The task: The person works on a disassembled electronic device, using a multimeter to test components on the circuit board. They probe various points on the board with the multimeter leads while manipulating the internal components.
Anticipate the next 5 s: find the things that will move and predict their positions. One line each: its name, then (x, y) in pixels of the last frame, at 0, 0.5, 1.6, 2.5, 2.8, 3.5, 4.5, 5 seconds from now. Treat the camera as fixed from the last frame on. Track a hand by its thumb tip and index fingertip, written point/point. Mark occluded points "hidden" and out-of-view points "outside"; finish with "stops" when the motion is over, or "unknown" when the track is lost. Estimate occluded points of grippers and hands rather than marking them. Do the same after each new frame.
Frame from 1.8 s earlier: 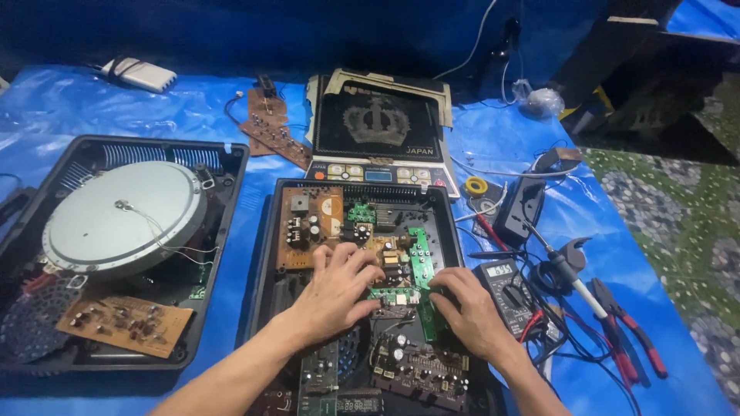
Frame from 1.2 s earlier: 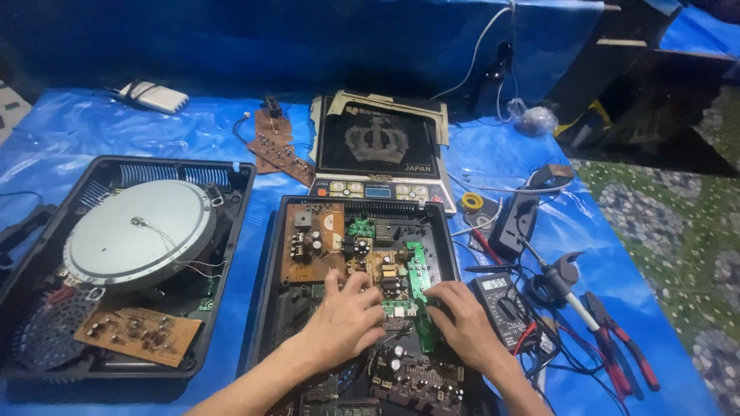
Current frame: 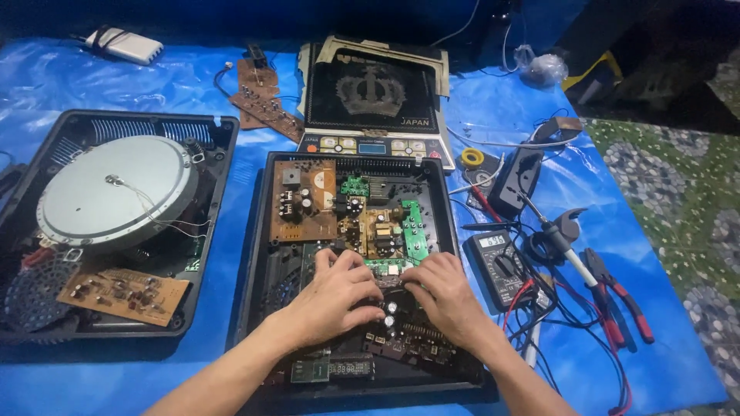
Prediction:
left hand: (384, 318)/(376, 300) (381, 313)/(375, 299) (377, 302)/(378, 297) (375, 301)/(377, 299) (376, 303)/(377, 301) (375, 304)/(377, 304) (380, 315)/(381, 303) (379, 313)/(391, 283)
right hand: (406, 286)/(404, 279) (427, 284)/(417, 291) (416, 282)/(408, 277) (389, 313)/(390, 301) (389, 312)/(389, 301) (389, 311)/(389, 302) (388, 314)/(392, 301) (404, 285)/(406, 277)

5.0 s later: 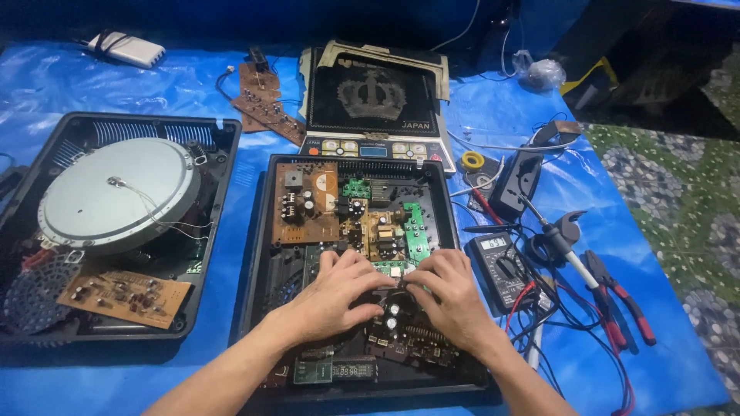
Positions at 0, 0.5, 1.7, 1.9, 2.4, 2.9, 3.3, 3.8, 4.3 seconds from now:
left hand: (382, 314)/(394, 285) (384, 317)/(389, 295) (383, 315)/(384, 298) (383, 315)/(383, 299) (382, 317)/(382, 299) (383, 325)/(383, 302) (381, 337)/(380, 305) (383, 331)/(375, 306) (382, 330)/(373, 304)
right hand: (407, 286)/(409, 278) (408, 285)/(407, 283) (414, 293)/(416, 293) (418, 292)/(417, 294) (424, 291)/(420, 293) (400, 327)/(412, 321) (411, 317)/(422, 310) (432, 333)/(447, 320) (432, 315)/(451, 307)

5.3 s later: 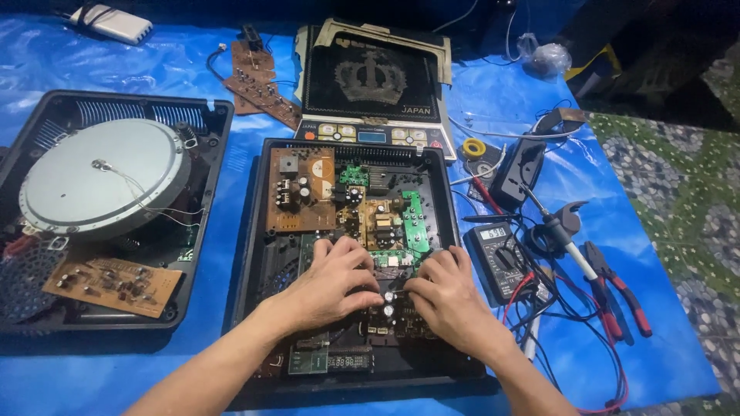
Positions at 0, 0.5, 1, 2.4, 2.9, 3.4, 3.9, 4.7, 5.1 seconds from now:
left hand: (382, 305)/(374, 294) (382, 312)/(367, 296) (380, 313)/(370, 297) (382, 249)/(382, 236) (379, 246)/(376, 238) (375, 253)/(375, 243) (377, 244)/(382, 218) (387, 242)/(383, 229) (384, 245)/(381, 231)
right hand: (408, 291)/(408, 289) (451, 289)/(445, 280) (425, 305)/(430, 294) (427, 268)/(430, 249) stops

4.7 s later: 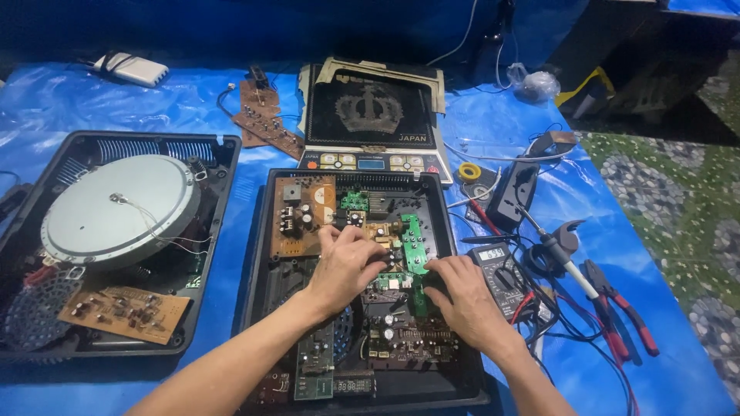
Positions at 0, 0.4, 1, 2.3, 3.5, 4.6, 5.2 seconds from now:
left hand: (388, 265)/(383, 252) (385, 268)/(381, 255) (365, 290)/(368, 274) (372, 296)/(375, 276) (373, 299)/(367, 276) stops
right hand: (427, 291)/(426, 271) (427, 291)/(427, 271) (428, 292)/(427, 271) (439, 289)/(409, 283) (440, 291)/(417, 292) (443, 287)/(410, 285) (441, 289)/(411, 286)

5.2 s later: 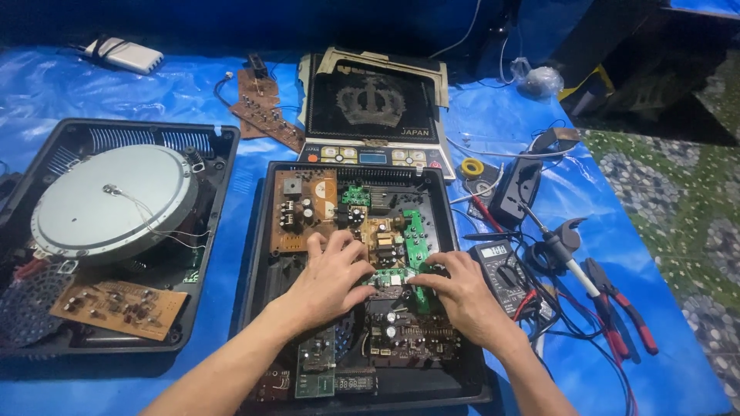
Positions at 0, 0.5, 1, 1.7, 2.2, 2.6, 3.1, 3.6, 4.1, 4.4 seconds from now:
left hand: (372, 294)/(367, 271) (362, 273)/(364, 251) (359, 271)/(361, 252) (358, 271)/(362, 252) (356, 271)/(359, 262) (331, 275)/(361, 275) (332, 276)/(363, 273) (335, 276)/(364, 272) (333, 272)/(364, 272) (342, 277)/(365, 272)
right hand: (443, 286)/(412, 283) (442, 276)/(426, 261) (438, 278)/(426, 260) (436, 279)/(427, 258) (436, 279)/(429, 259) (435, 279)/(428, 259) (434, 280)/(427, 261) (433, 279)/(427, 263) (431, 281)/(428, 262) (484, 235)/(477, 225)

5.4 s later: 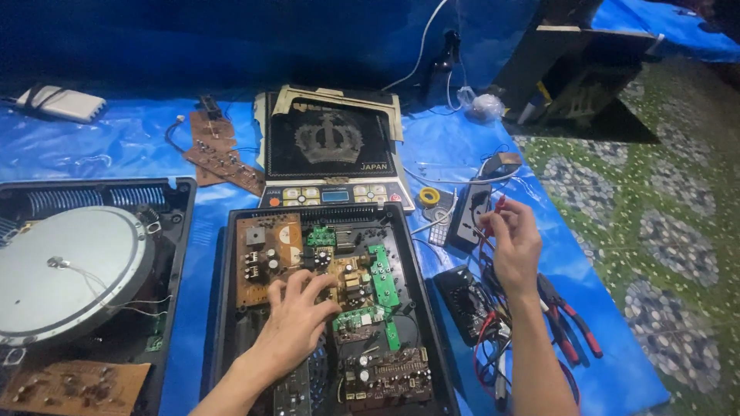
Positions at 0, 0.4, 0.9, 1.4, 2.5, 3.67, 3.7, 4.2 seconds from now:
red multimeter probe: (497, 209) (465, 229) (428, 265) (404, 284) (426, 224) stops
right hand: (495, 213)/(496, 204) (466, 228)/(464, 221) (424, 277)/(409, 256) (393, 290)/(384, 277) (471, 251)/(464, 246) (453, 348)/(455, 342) (447, 346)/(449, 338) (455, 348)/(454, 327)

